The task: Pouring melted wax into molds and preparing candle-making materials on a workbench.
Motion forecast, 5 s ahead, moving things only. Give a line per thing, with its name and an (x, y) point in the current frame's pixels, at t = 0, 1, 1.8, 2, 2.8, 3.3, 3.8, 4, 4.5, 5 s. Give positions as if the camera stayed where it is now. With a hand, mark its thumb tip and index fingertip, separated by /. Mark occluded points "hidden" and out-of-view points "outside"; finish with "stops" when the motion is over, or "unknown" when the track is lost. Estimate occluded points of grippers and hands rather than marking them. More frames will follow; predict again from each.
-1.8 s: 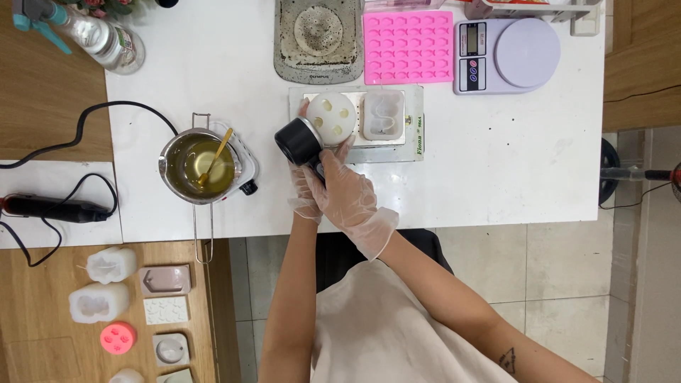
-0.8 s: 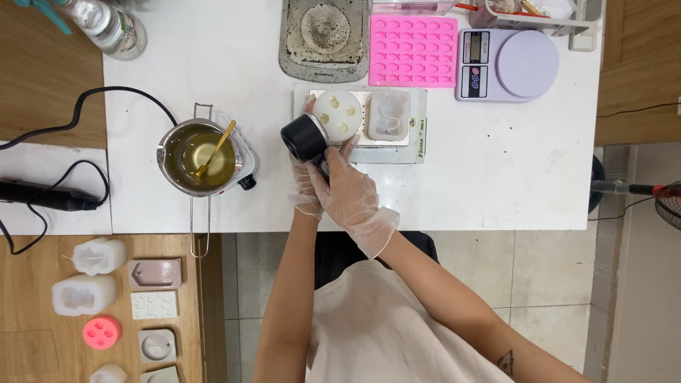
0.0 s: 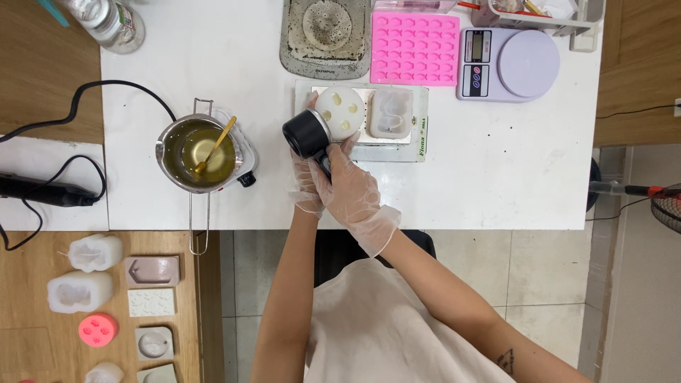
black handheld mini fan: (313, 146) (313, 146) (313, 146) (313, 147) (312, 144) (377, 113) (364, 120) (360, 123) (355, 127) (354, 132)
left hand: (300, 180)/(281, 160) (302, 178)/(279, 156) (303, 176)/(278, 153) (303, 175)/(277, 153) (341, 137)/(306, 105) (361, 137)/(307, 93) (358, 134)/(311, 90) (357, 134)/(312, 89) (355, 136)/(316, 90) (357, 134)/(318, 90)
right hand: (315, 166)/(328, 161) (313, 167)/(327, 161) (313, 166)/(328, 160) (314, 165)/(327, 163) (310, 163)/(325, 158) (392, 100)/(362, 120) (382, 105)/(354, 118) (374, 108)/(349, 125) (368, 111)/(345, 131) (366, 119)/(342, 136)

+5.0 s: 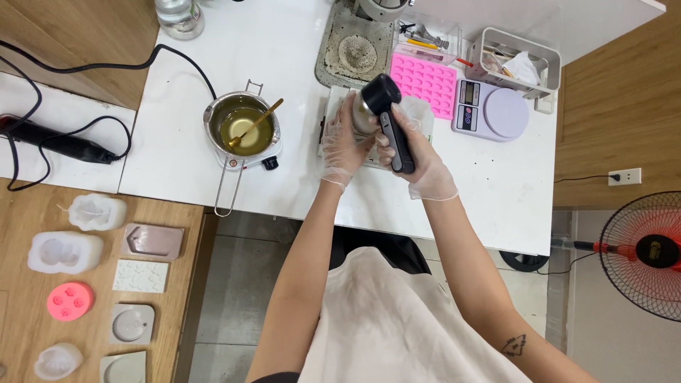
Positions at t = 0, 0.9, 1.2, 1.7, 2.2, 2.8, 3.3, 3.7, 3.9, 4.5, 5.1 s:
right hand: (399, 105)/(376, 121) (386, 102)/(381, 115) (386, 104)/(379, 119) (385, 104)/(378, 115) (386, 105)/(380, 116) (385, 106)/(381, 119) (390, 102)/(384, 111) (395, 105)/(385, 111) (397, 108)/(388, 111) (389, 110)/(384, 120) (392, 110)/(386, 120)

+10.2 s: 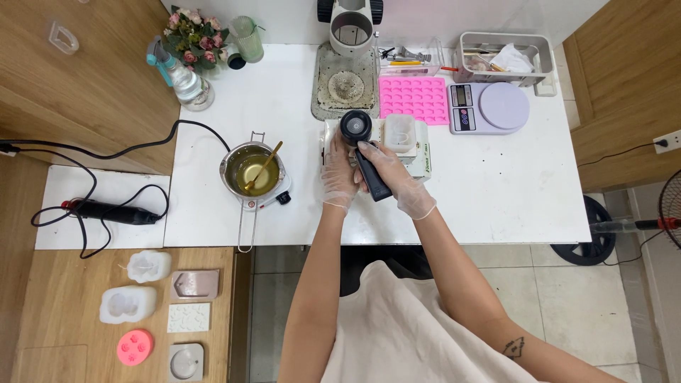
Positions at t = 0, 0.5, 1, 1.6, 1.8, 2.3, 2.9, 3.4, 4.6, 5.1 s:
black handheld mini fan: (363, 149) (364, 150) (365, 150) (389, 128) (396, 124) (385, 125) (355, 141) (348, 148) (344, 157) (343, 157)
left hand: (363, 159)/(342, 127) (366, 158)/(343, 128) (367, 159)/(343, 126) (370, 156)/(336, 125) (372, 157)/(334, 126) (380, 153)/(335, 124) (358, 154)/(329, 132) (357, 152)/(340, 125) (371, 157)/(333, 124) (371, 156)/(334, 122)
right hand: (359, 144)/(359, 152) (361, 145)/(360, 153) (362, 145)/(360, 153) (397, 119)/(378, 128) (408, 117)/(388, 118) (397, 119)/(379, 117) (353, 142)/(354, 146) (342, 158)/(351, 158) (344, 172)/(353, 165) (342, 171)/(352, 166)

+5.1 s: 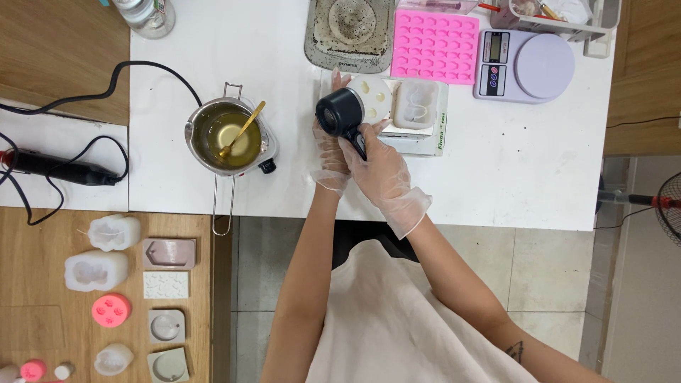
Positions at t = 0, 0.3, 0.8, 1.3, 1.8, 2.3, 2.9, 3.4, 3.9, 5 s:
black handheld mini fan: (347, 123) (349, 123) (347, 123) (346, 123) (340, 124) (342, 123) (354, 129) (412, 131) (411, 149) (398, 170)
left hand: (383, 126)/(340, 75) (383, 128)/(338, 75) (356, 111)/(357, 75) (344, 121)/(342, 93) (323, 155)/(319, 133) (336, 136)/(330, 115) (355, 131)/(341, 94) (355, 117)/(314, 83) (409, 113)/(375, 66) (375, 152)/(401, 117)
right hand: (344, 144)/(357, 135) (345, 143)/(359, 135) (344, 143)/(357, 135) (342, 143)/(356, 135) (337, 144)/(352, 143) (340, 142)/(353, 142) (338, 151)/(350, 131) (422, 130)/(427, 142) (436, 127)/(402, 166) (398, 185)/(395, 193)

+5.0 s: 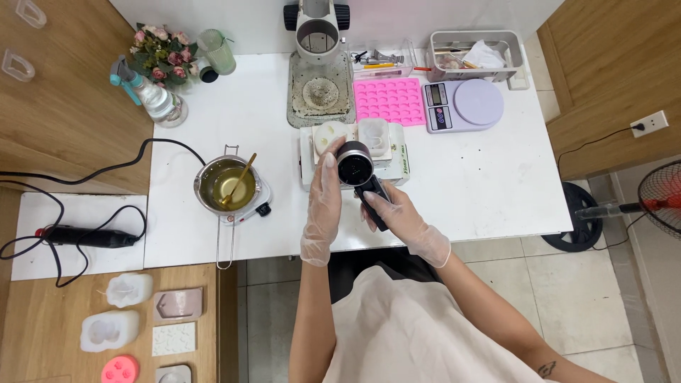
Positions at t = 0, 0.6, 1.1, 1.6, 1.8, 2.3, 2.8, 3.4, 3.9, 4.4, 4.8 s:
black handheld mini fan: (364, 183) (380, 180) (379, 180) (370, 116) (359, 118) (350, 119) (346, 120) (345, 123) (351, 121) (345, 112) (344, 125)
left hand: (329, 153)/(346, 135) (314, 162)/(325, 144) (316, 164)/(326, 148) (290, 140)/(294, 126) (295, 114)/(301, 105) (308, 110)/(317, 101) (308, 113)/(316, 105) (309, 116)/(316, 108) (318, 110)/(319, 105) (312, 102)/(314, 95) (310, 113)/(311, 111)
right hand: (367, 194)/(367, 202) (383, 191)/(383, 195) (383, 192)/(382, 195) (379, 142)/(383, 105) (371, 144)/(374, 107) (362, 142)/(360, 106) (360, 143)/(357, 107) (359, 145)/(355, 110) (364, 143)/(362, 108) (362, 134)/(357, 98) (358, 145)/(353, 109)

